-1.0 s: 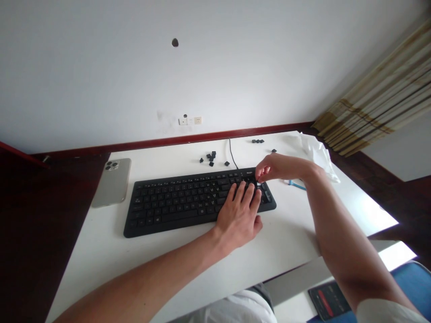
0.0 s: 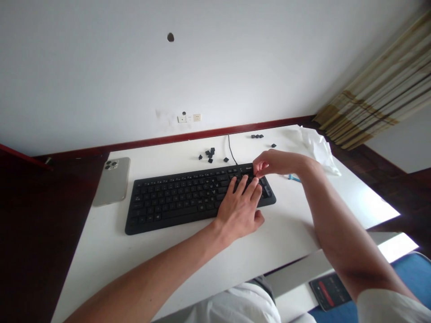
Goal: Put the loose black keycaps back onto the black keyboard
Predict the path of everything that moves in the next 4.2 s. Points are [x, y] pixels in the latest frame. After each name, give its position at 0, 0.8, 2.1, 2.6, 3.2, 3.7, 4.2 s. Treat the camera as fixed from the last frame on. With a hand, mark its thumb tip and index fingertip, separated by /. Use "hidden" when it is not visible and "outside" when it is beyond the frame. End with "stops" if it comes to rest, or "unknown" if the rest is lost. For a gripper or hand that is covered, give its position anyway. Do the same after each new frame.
black keycap: [253, 136] [253, 136] [254, 137] [252, 135] [246, 168] [244, 171] [243, 172]
left hand: [260, 210]/[261, 186] [263, 211]/[261, 185] [267, 214]/[263, 185] [267, 213]/[262, 185] [268, 213]/[262, 184] [266, 215]/[266, 192] [266, 215]/[266, 193]
right hand: [259, 176]/[259, 177] [258, 178]/[259, 175] [254, 137]/[250, 129] [251, 137]/[246, 133] [246, 171]/[241, 167] [248, 174]/[244, 172] [248, 174]/[243, 173]

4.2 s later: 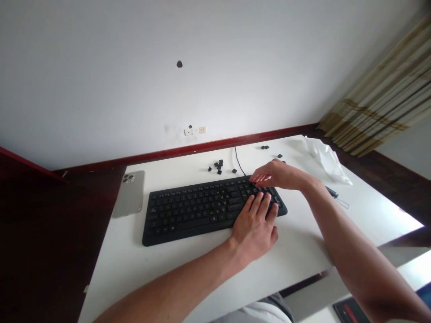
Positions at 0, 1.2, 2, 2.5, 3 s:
left hand: [278, 226]/[277, 203] [277, 225]/[276, 204] [265, 203]/[267, 191] [211, 170]/[210, 163] [204, 170]/[208, 168]
right hand: [258, 185]/[252, 183] [259, 182]/[256, 188] [258, 155]/[258, 156] [248, 160]/[248, 160] [247, 160]/[247, 161]

